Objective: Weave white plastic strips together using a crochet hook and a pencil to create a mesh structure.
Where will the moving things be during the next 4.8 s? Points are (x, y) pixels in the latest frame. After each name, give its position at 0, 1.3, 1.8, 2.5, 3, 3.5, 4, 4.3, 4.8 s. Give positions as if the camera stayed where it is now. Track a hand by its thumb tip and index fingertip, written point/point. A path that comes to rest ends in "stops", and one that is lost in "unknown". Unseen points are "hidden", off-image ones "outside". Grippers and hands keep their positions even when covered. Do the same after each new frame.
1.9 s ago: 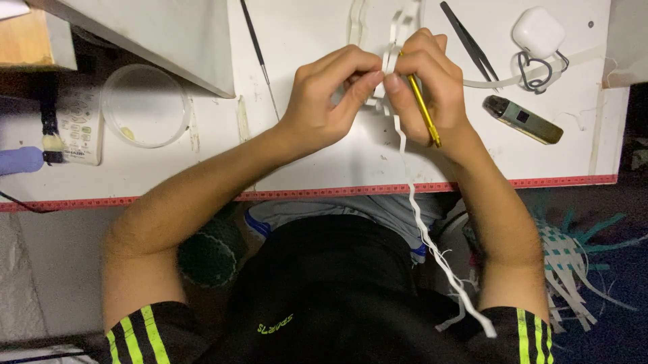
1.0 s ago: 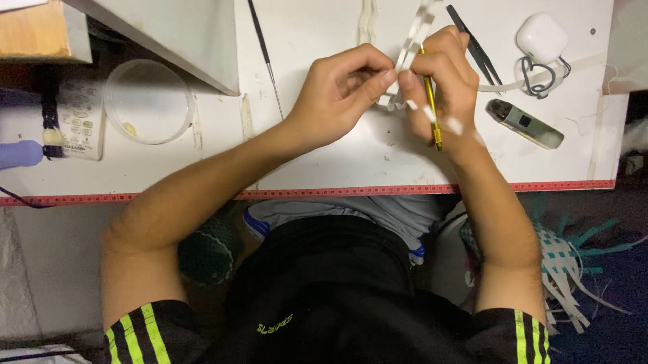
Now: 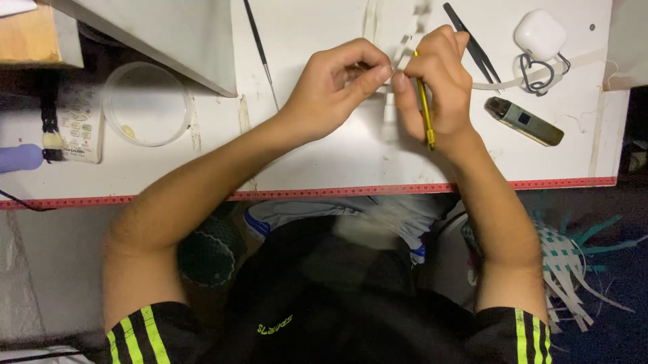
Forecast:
bunch of white zigzag plastic strips: (391, 86) (391, 81) (392, 75) (382, 74) (397, 64) (393, 60) (404, 59) (402, 65) (415, 56)
yellow pencil-like hook tool: (424, 104) (419, 100) (425, 101) (414, 101) (437, 90) (440, 88) (454, 82) (462, 72) (472, 71)
left hand: (387, 71)/(388, 78) (387, 69)/(395, 75) (381, 70)/(381, 76) (381, 76)/(379, 67) (401, 82)/(399, 65) (392, 67)/(391, 77) (392, 75)/(392, 93) (408, 111)/(396, 121) (404, 124)/(404, 127)
right hand: (399, 72)/(405, 79) (396, 75)/(397, 76) (394, 76)/(402, 77) (393, 80)/(397, 79) (408, 52)/(407, 67) (407, 54)/(405, 62) (424, 41)/(421, 60) (437, 28)/(434, 47) (451, 20)/(444, 39)

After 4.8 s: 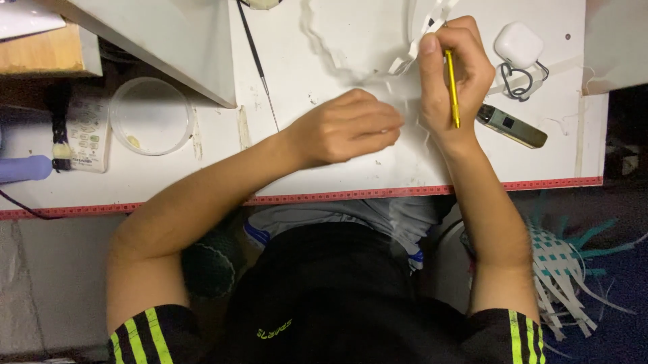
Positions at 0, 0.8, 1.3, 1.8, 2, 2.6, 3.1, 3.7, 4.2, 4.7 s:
bunch of white zigzag plastic strips: (400, 69) (373, 61) (377, 62) (360, 47) (371, 55) (389, 71) (398, 72) (404, 87) (415, 95) (402, 120)
yellow pencil-like hook tool: (453, 81) (413, 91) (432, 92) (457, 82) (435, 79) (462, 93) (523, 99) (466, 86) (484, 77) (490, 104)
left hand: (392, 131)/(393, 134) (365, 65)/(365, 65) (366, 69)/(360, 73) (347, 47)/(346, 49) (362, 67)/(361, 50) (370, 103)/(368, 48) (357, 77)/(356, 76) (397, 103)/(390, 103) (385, 124)/(383, 122) (375, 154)/(378, 163)
right hand: (429, 36)/(425, 53) (372, 80)/(372, 59) (396, 59)/(396, 66) (425, 36)/(424, 58) (392, 57)/(391, 45) (436, 56)/(415, 71) (534, 42)/(499, 63) (418, 93)/(419, 64) (438, 58)/(431, 58) (426, 88)/(415, 96)

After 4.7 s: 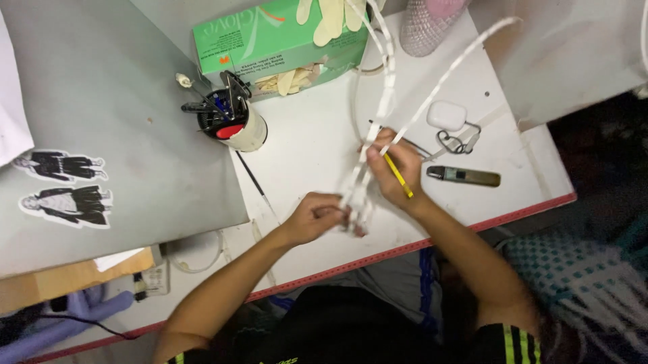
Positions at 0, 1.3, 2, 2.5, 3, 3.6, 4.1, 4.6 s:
bunch of white zigzag plastic strips: (361, 177) (310, 171) (317, 161) (320, 163) (318, 162) (313, 161) stops
yellow pencil-like hook tool: (392, 165) (355, 148) stops
left hand: (348, 208)/(354, 215) (305, 164)/(309, 167) (314, 164)/(314, 160) (319, 170)/(319, 166) (312, 157)/(309, 152) (307, 145)/(306, 145) (308, 145)/(309, 143) (305, 149)/(309, 151)
right hand: (369, 151)/(365, 158) (360, 133)/(348, 131) (313, 151)/(321, 147) (318, 157)/(322, 154) (322, 164)/(318, 162) (362, 199)/(361, 189) (352, 247)/(343, 237) (311, 161)/(313, 151)

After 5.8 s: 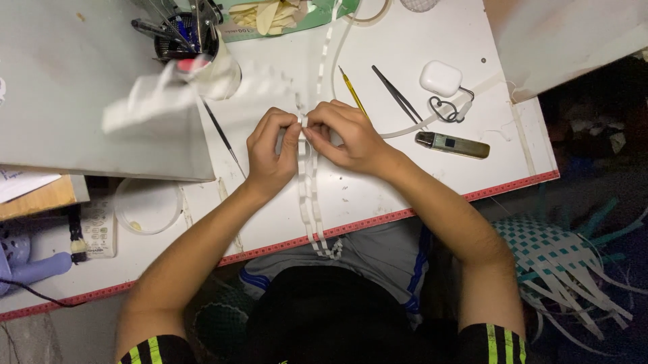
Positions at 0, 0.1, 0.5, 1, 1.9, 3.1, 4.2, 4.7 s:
right hand: (307, 130)/(304, 130) (306, 135)/(305, 135) (305, 138)/(314, 144) (309, 128)/(313, 142) (309, 132)/(316, 140) (306, 125)/(309, 133) stops

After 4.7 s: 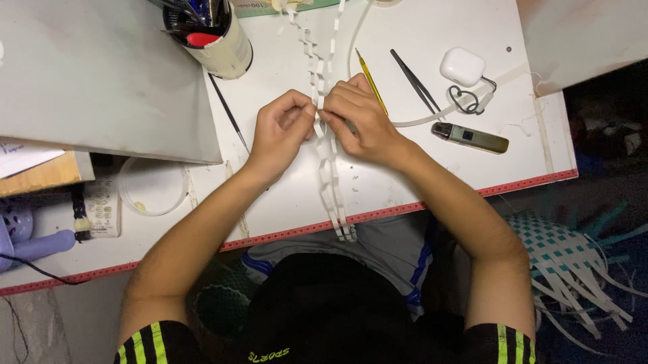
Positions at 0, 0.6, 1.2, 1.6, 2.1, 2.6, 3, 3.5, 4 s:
left hand: (311, 108)/(316, 115) (312, 104)/(316, 109) (309, 107)/(314, 113) (316, 102)/(315, 93) (313, 101)/(315, 103) (311, 104)/(316, 108) (313, 109)/(315, 110) (312, 106)/(319, 111) (309, 103)/(313, 109)
right hand: (320, 111)/(321, 119) (323, 110)/(322, 116) (319, 109)/(315, 116) (323, 98)/(324, 105) (321, 100)/(323, 108) (320, 111)/(321, 109) (320, 112)/(318, 116) (320, 109)/(319, 114) (318, 107)/(323, 110)

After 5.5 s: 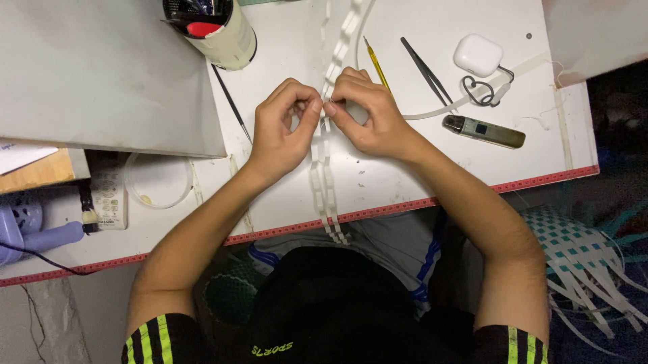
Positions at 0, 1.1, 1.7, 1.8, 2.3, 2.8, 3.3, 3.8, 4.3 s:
right hand: (325, 104)/(337, 113) (325, 100)/(338, 108) (329, 101)/(330, 110) (331, 96)/(336, 105) (328, 101)/(336, 103) (328, 104)/(329, 107) (329, 91)/(334, 95) (326, 104)/(335, 109) (326, 109)/(331, 115)

